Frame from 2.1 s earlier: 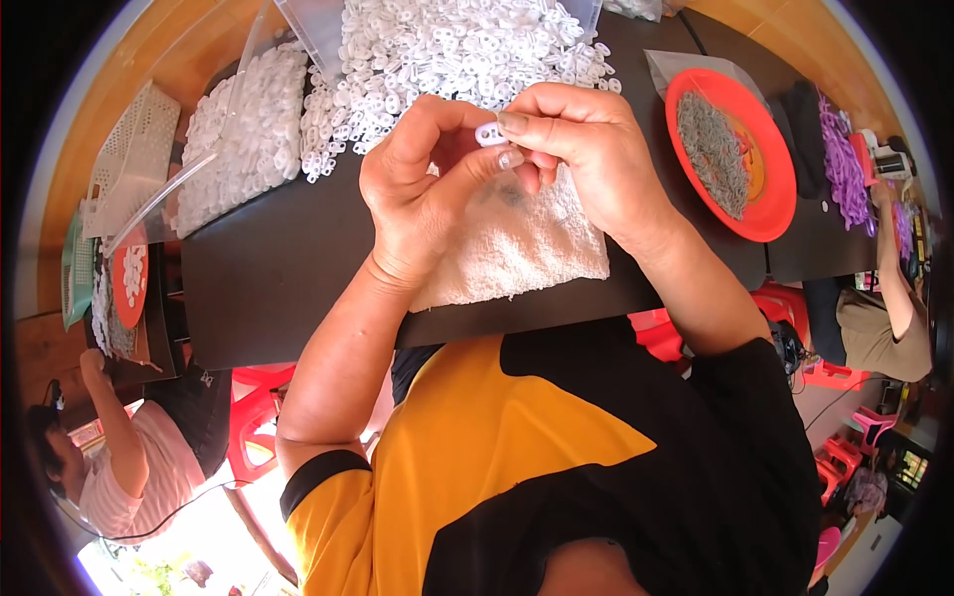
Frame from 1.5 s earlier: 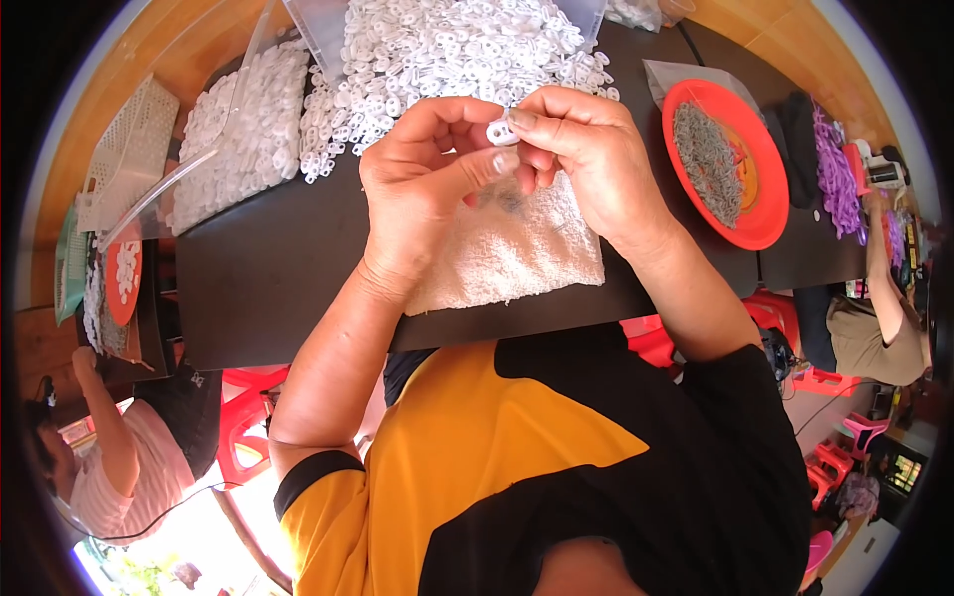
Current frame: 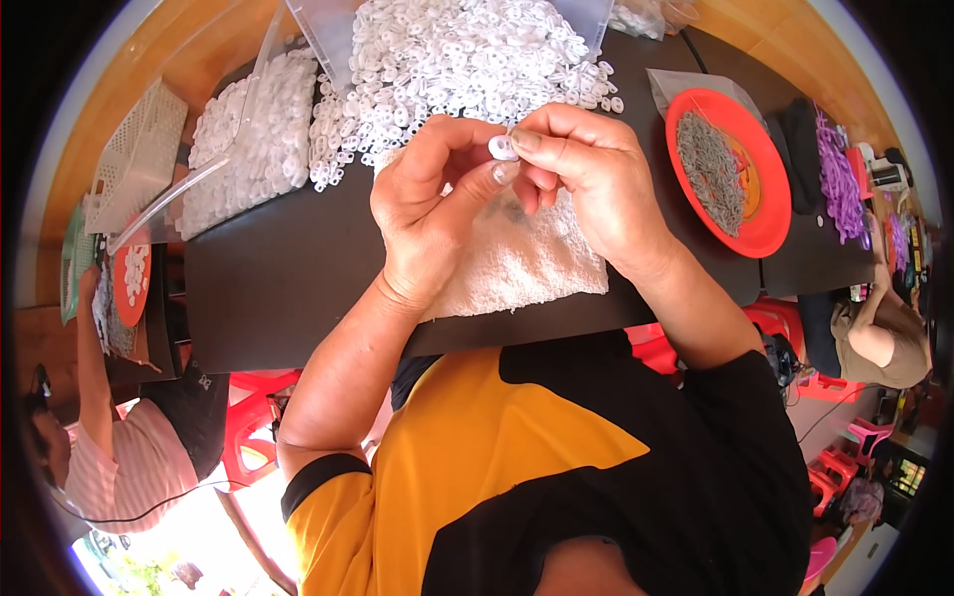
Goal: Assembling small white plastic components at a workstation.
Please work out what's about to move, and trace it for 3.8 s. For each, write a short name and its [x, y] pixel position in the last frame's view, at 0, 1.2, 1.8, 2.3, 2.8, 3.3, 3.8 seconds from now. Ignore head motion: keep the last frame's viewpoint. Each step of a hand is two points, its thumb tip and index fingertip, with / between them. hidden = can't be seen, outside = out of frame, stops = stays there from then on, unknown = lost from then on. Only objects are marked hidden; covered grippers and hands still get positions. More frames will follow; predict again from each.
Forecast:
white oval plastic component: [502, 148] [492, 148] [489, 157] [496, 156] [263, 399] hidden hidden
left hand: [512, 171]/[503, 134] [501, 163]/[497, 133] [508, 169]/[491, 150] [497, 149]/[487, 140] [257, 412]/[261, 394] [399, 277]/[396, 275] [403, 216]/[405, 217]
right hand: [524, 134]/[513, 157] [518, 141]/[510, 164] [510, 150]/[507, 177] [520, 134]/[506, 151] [538, 92]/[532, 98] [548, 69]/[546, 77] [606, 88]/[607, 90]

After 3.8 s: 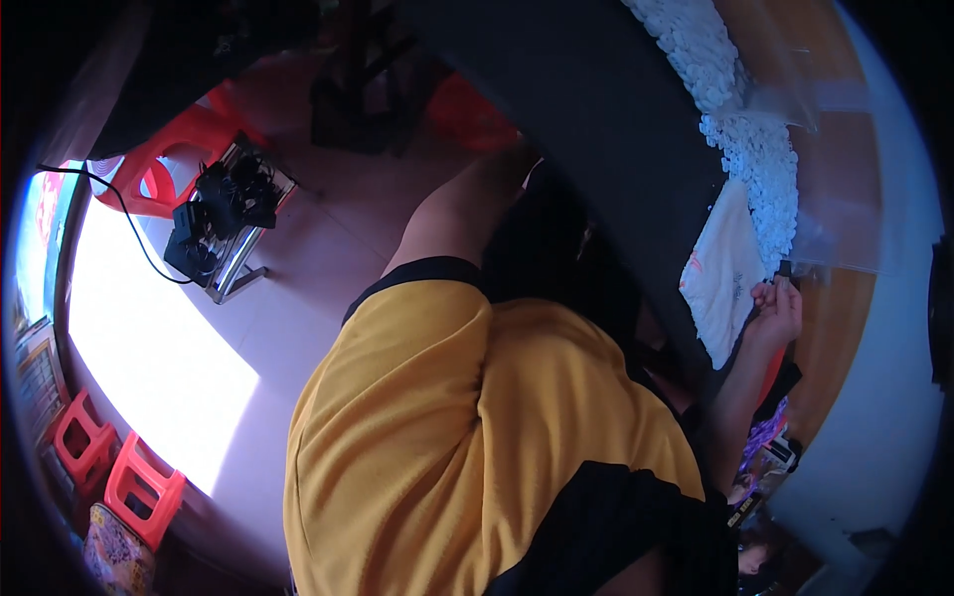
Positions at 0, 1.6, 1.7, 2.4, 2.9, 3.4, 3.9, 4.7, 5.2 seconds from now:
small translucent white plastic part: hidden [783, 253] [783, 253] [770, 248] [752, 255] [773, 252] [770, 256] [763, 248] [758, 243]
left hand: [546, 142]/[539, 143] [788, 251]/[777, 248] [788, 250]/[778, 250] [775, 240]/[769, 241] [759, 249]/[757, 248] [765, 252]/[757, 249] [768, 248]/[758, 252] [731, 248]/[732, 242] [762, 242]/[759, 240]
right hand: [781, 280]/[777, 280] [784, 264]/[780, 259] [783, 264]/[780, 260] [772, 273]/[772, 271] [729, 330]/[734, 329] [778, 269]/[780, 263] [776, 271]/[786, 265] [763, 260]/[764, 255] [765, 259]/[762, 254]

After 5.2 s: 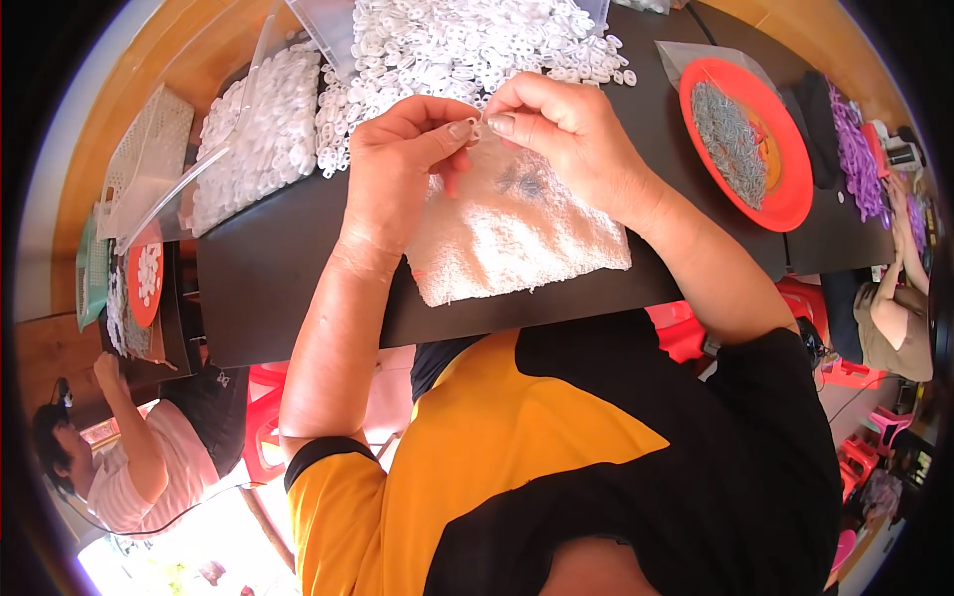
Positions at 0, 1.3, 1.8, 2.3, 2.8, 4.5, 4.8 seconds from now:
left hand: [468, 125]/[474, 123] [468, 129]/[472, 122] [469, 123]/[473, 124] [476, 128]/[479, 131] [479, 134]/[480, 137] [480, 139]/[482, 146] [480, 138]/[480, 149]
right hand: [502, 122]/[499, 119] [503, 125]/[491, 119] [513, 117]/[501, 112] [515, 122]/[505, 116] [515, 133]/[502, 123] [511, 141]/[501, 131] [509, 145]/[504, 134]

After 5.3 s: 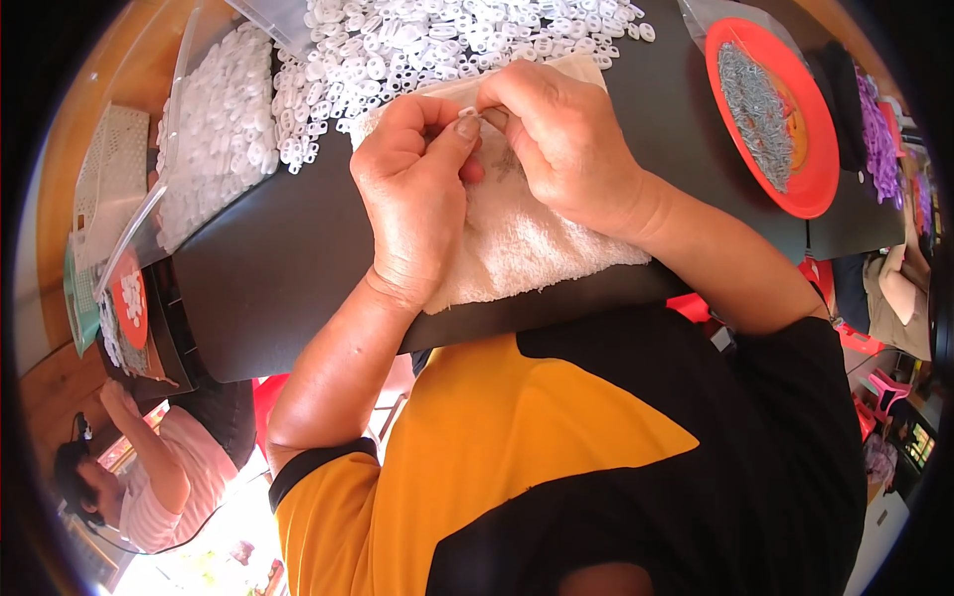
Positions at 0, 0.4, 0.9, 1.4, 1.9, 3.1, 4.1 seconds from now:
left hand: [472, 120]/[470, 126] [467, 114]/[465, 121] [468, 116]/[467, 123] [471, 118]/[471, 125] [466, 115]/[467, 125] [429, 81]/[432, 82] [360, 71]/[372, 70]
right hand: [502, 129]/[499, 116] [505, 125]/[496, 109] [510, 117]/[497, 106] [505, 131]/[503, 118] [494, 121]/[491, 110] [509, 34]/[490, 20] [370, 589]/[356, 569]

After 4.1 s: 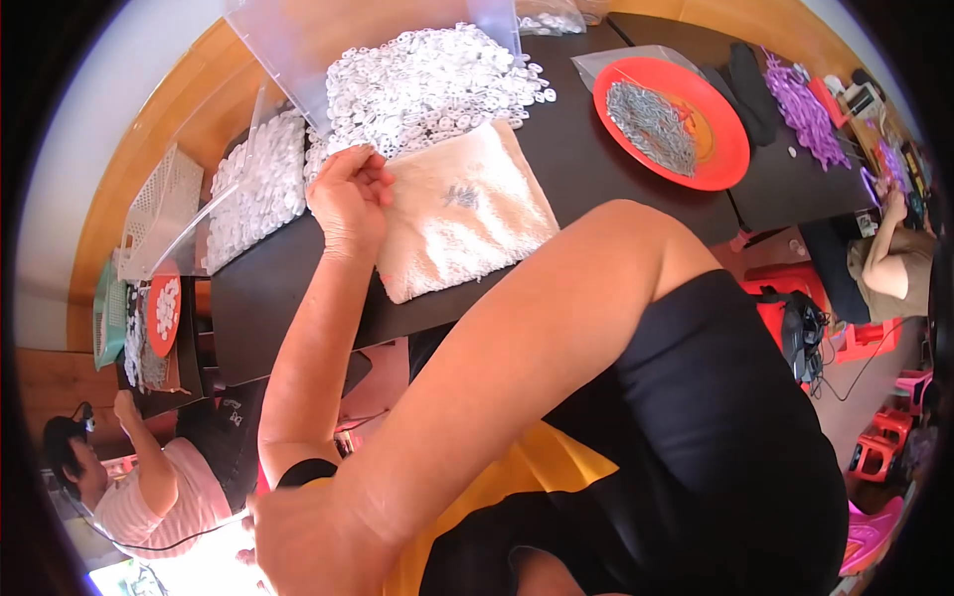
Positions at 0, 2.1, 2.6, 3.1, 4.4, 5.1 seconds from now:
left hand: [361, 149]/[369, 149] [369, 97]/[373, 100] [395, 142]/[400, 146] [398, 145]/[403, 146] [413, 153]/[414, 152] [412, 154]/[412, 154]
right hand: [324, 584]/[314, 561] [356, 361]/[332, 352] [517, 122]/[519, 117] [530, 125]/[533, 115] [447, 130]/[436, 127] [438, 135]/[429, 128]

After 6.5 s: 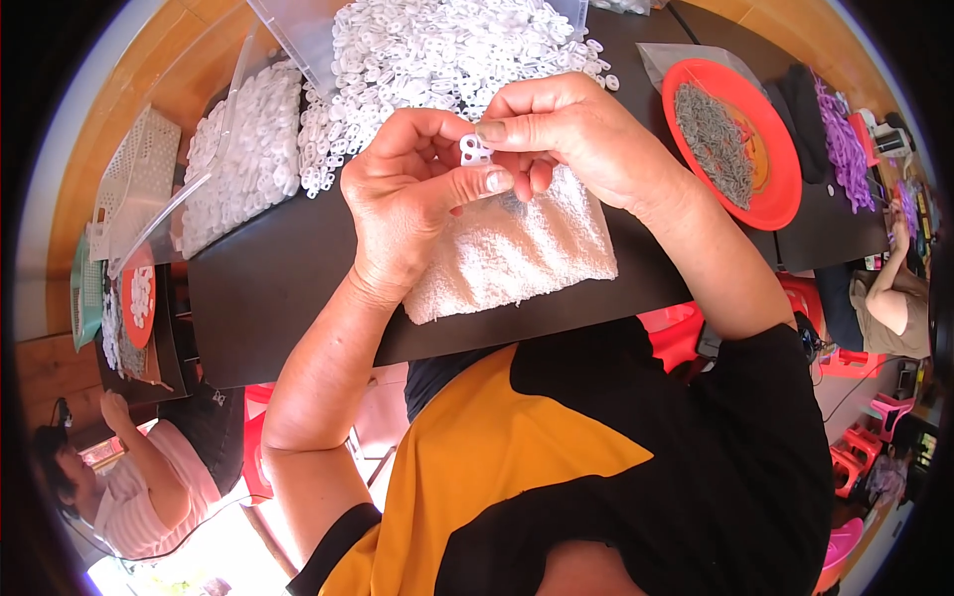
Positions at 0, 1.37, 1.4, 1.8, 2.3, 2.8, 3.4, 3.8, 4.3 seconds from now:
small translucent white plastic part: [477, 159] [475, 172] [475, 170] [480, 179] [476, 159] [472, 141] [469, 140] [460, 134] [471, 135]
white oval plastic cap with holes: [473, 146] [470, 159] [471, 156] [474, 166] [483, 116] [476, 126] [477, 127] hidden hidden
left hand: [497, 173]/[467, 133] [503, 185]/[469, 154] [503, 183]/[468, 150] [508, 192]/[472, 165] [476, 146]/[464, 126] [469, 139]/[473, 148] [464, 137]/[467, 143] [447, 133]/[452, 141] [465, 138]/[467, 146]
right hand: [486, 129]/[492, 154] [480, 153]/[486, 176] [482, 147]/[487, 171] [481, 152]/[500, 180] [494, 115]/[499, 137] [484, 129]/[486, 132] [485, 130]/[477, 129] [518, 143]/[507, 141] [507, 133]/[491, 127]

